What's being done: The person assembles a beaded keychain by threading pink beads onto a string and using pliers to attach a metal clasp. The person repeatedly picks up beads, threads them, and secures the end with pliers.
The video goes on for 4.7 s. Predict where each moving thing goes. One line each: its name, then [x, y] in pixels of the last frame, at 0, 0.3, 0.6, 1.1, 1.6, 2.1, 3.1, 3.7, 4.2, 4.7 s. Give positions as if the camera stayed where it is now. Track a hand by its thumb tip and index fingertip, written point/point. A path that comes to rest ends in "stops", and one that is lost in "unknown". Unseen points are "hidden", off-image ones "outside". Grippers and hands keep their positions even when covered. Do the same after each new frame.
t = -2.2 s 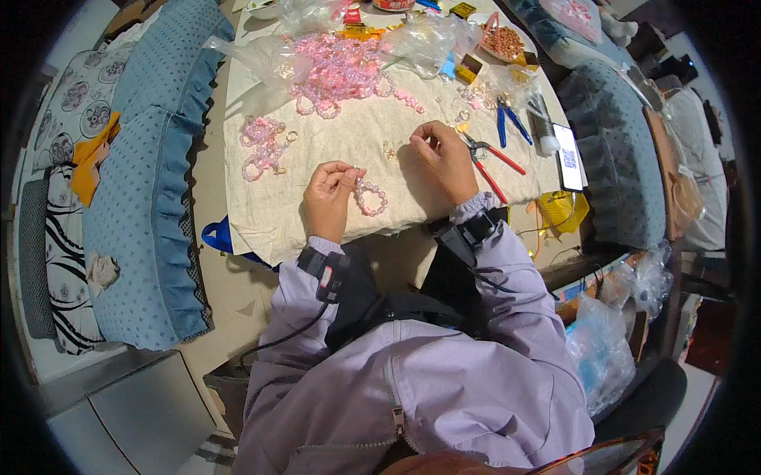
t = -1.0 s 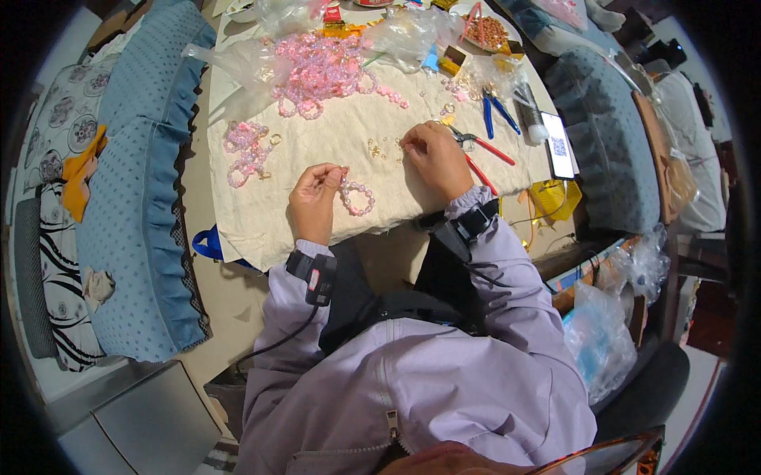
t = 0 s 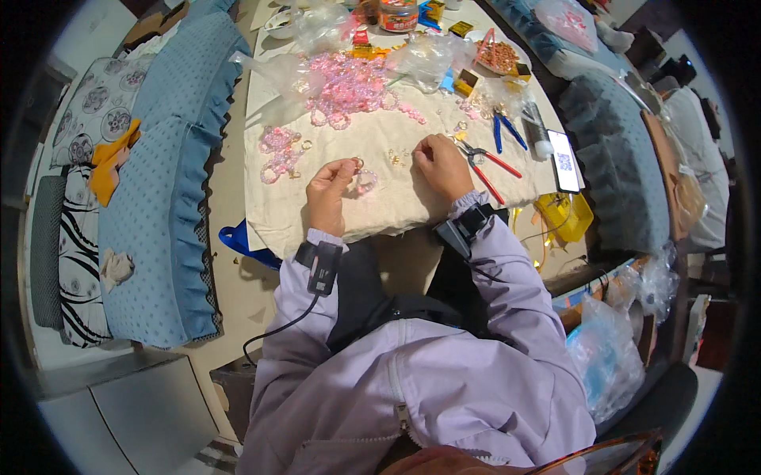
pink beaded loop with gold clasp: [364, 180] [365, 174] [368, 171] [369, 165] [381, 172] [392, 174] [412, 189] [412, 196] [404, 180] [399, 190]
left hand: [348, 164]/[354, 162] [348, 155]/[351, 153] [351, 149]/[357, 148] [353, 142]/[358, 140] [370, 146]/[370, 143] [378, 151]/[377, 141] [400, 160]/[397, 152] [402, 164]/[400, 156] [401, 158]/[396, 152] [397, 165]/[393, 159]
right hand: [419, 155]/[422, 153] [421, 155]/[423, 153] [407, 155]/[411, 150] [393, 147]/[391, 148] [390, 145]/[382, 151] [396, 147]/[393, 153] [409, 155]/[415, 156] [412, 155]/[411, 163] [413, 151]/[408, 155] [408, 162]/[411, 162]

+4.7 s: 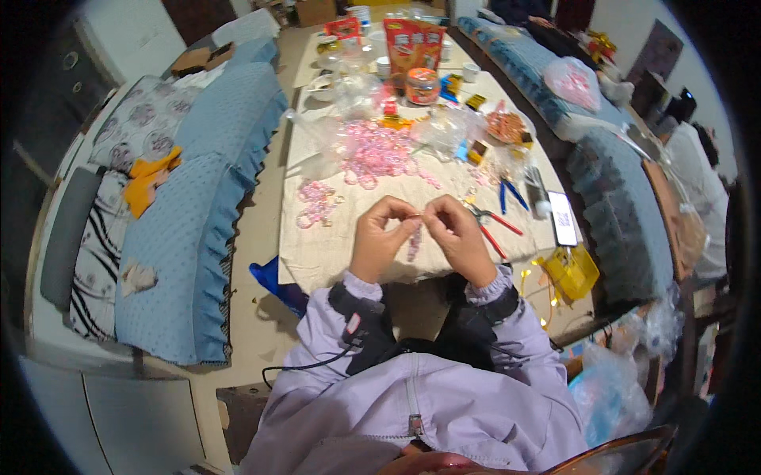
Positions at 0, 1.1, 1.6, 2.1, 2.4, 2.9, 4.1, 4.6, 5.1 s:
pink beaded loop with gold clasp: [415, 240] [408, 241] [406, 256] [401, 257] [383, 249] [389, 250] [402, 236] [409, 238] [421, 247]
small pink flower charm: hidden [453, 233] [453, 233] [453, 233] [453, 233] [453, 235] [420, 226] [419, 224] hidden
left hand: [415, 219]/[412, 214] [406, 228]/[401, 223] [404, 231]/[399, 224] [396, 233]/[388, 230] [379, 230]/[372, 227] [387, 227]/[381, 223] [400, 223]/[399, 222] [404, 224]/[402, 223] [415, 230]/[410, 224]
right hand: [424, 217]/[426, 217] [412, 225]/[414, 225] [410, 228]/[414, 228] [399, 234]/[402, 235] [455, 229]/[457, 228] [451, 238]/[456, 230] [420, 226]/[421, 220] [422, 224]/[425, 222] [422, 235]/[428, 226]

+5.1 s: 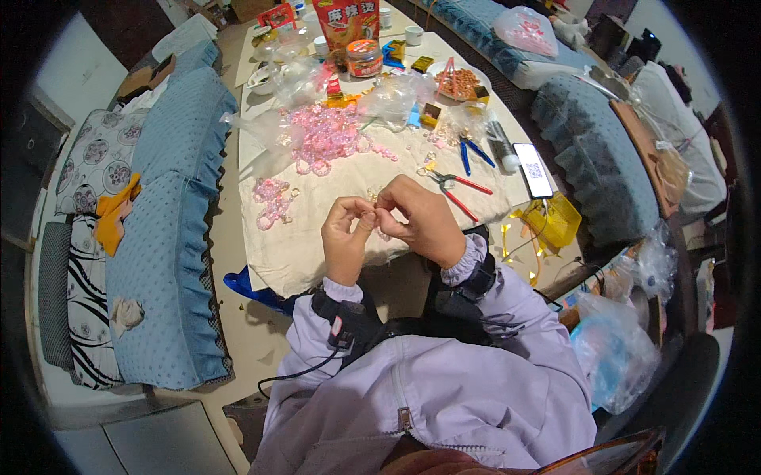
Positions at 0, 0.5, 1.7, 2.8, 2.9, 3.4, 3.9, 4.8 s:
pink beaded loop with gold clasp: [383, 229] [381, 239] [370, 232] [336, 227] [335, 228] [333, 230] [334, 231] [369, 234]
red-handled pliers: [454, 186] [454, 186] [454, 186] [402, 212] stops
small pink flower charm: hidden hidden [385, 210] [361, 211] [360, 212] [359, 213] [360, 213] hidden
left hand: [374, 211]/[367, 206] [373, 215]/[371, 209] [373, 205]/[378, 202] [359, 205]/[356, 205] [357, 205]/[354, 205] [352, 206]/[351, 204] [354, 207]/[352, 204] [347, 204]/[366, 204]
right hand: [380, 216]/[385, 206] [380, 223]/[387, 205] [402, 205]/[409, 187] [426, 230]/[409, 189] [425, 230]/[408, 190] [426, 232]/[408, 198] [426, 234]/[408, 201] [430, 232]/[411, 193]

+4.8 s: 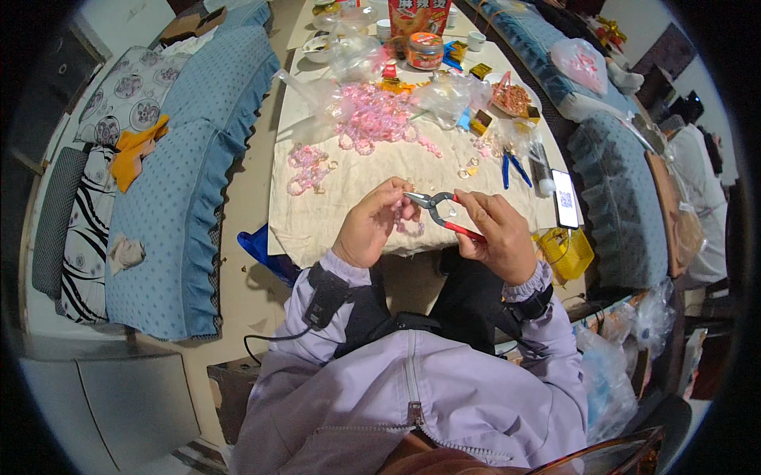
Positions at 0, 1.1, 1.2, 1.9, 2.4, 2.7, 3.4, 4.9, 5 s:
pink beaded loop with gold clasp: [408, 222] [418, 223] [418, 222] [420, 230] [414, 231] [404, 223] [411, 203] [427, 192] [420, 190]
red-handled pliers: [444, 210] [453, 212] [453, 212] [454, 215] [451, 210] [457, 206] [462, 201] [488, 204] [488, 204]
left hand: [394, 187]/[411, 192] [409, 201]/[416, 191] [410, 202]/[416, 191] [412, 205]/[420, 197] [412, 195]/[416, 184] [419, 196]/[415, 177] [417, 180]/[416, 175] [422, 160]/[420, 156] [423, 157]/[421, 153]
right hand: [466, 233]/[460, 191] [471, 241]/[465, 195] [472, 241]/[465, 196] [475, 241]/[469, 196] [462, 232]/[458, 199] [468, 228]/[466, 198] [473, 228]/[480, 187] [438, 180]/[447, 170] [434, 182]/[443, 174]

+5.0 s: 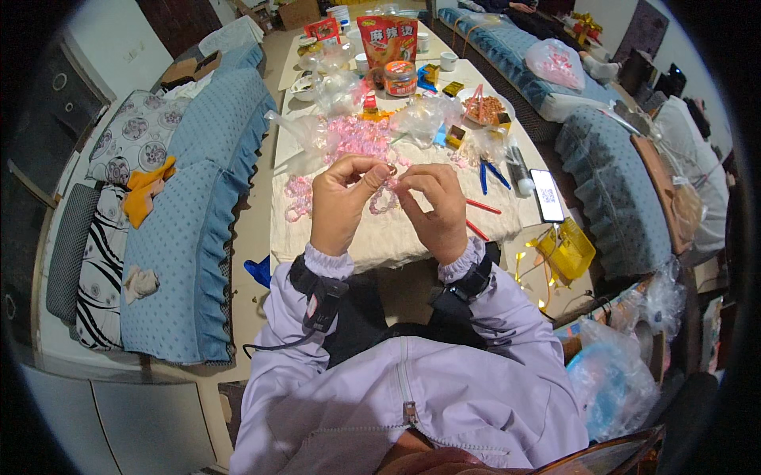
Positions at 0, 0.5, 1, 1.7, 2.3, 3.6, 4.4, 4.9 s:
pink beaded loop with gold clasp: [383, 197] [386, 188] [364, 172] [300, 190] stops
pink beaded loop with gold clasp: hidden hidden hidden hidden hidden [369, 211] [379, 235] [381, 213]
left hand: [385, 170]/[385, 168] [381, 162]/[382, 161] [359, 151]/[359, 151] [306, 194]/[306, 184] [329, 198]/[323, 196] [351, 192]/[357, 195] [372, 195]/[385, 198] [375, 188]/[386, 188]
right hand: [400, 191]/[404, 182] [417, 199]/[416, 194] [437, 213]/[437, 207] [432, 225]/[432, 217] [436, 224]/[435, 215] [377, 209]/[372, 200] [386, 207]/[381, 199] [387, 190]/[392, 187]

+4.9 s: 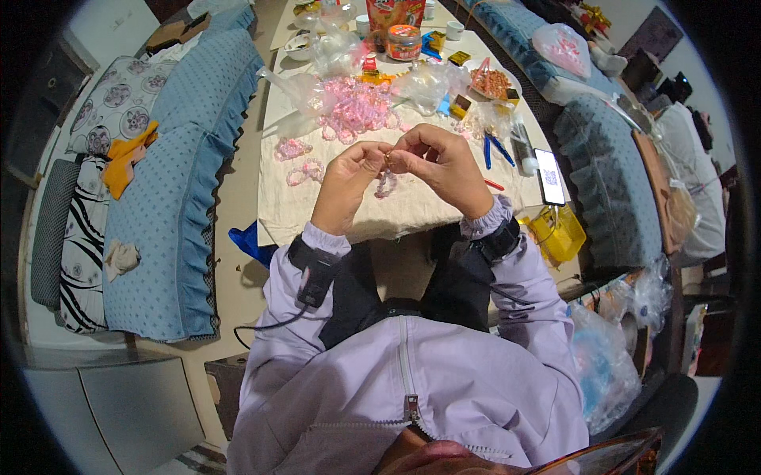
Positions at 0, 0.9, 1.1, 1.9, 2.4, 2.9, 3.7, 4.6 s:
pink beaded loop with gold clasp: [385, 182] [381, 182] [379, 178] [394, 185] [400, 191] [401, 193] [411, 198] [403, 197]
left hand: [382, 154]/[392, 154] [370, 162]/[374, 160] [368, 160]/[372, 158] [386, 167]/[387, 162] [393, 172]/[394, 164] [393, 171]/[394, 163] [398, 175]/[400, 170] [396, 171]/[395, 165]
right hand: [393, 157]/[399, 155] [416, 175]/[421, 173] [413, 173]/[418, 171] [397, 170]/[403, 164] [400, 173]/[407, 168] [402, 172]/[406, 165] [406, 178]/[414, 170] [408, 171]/[406, 171]

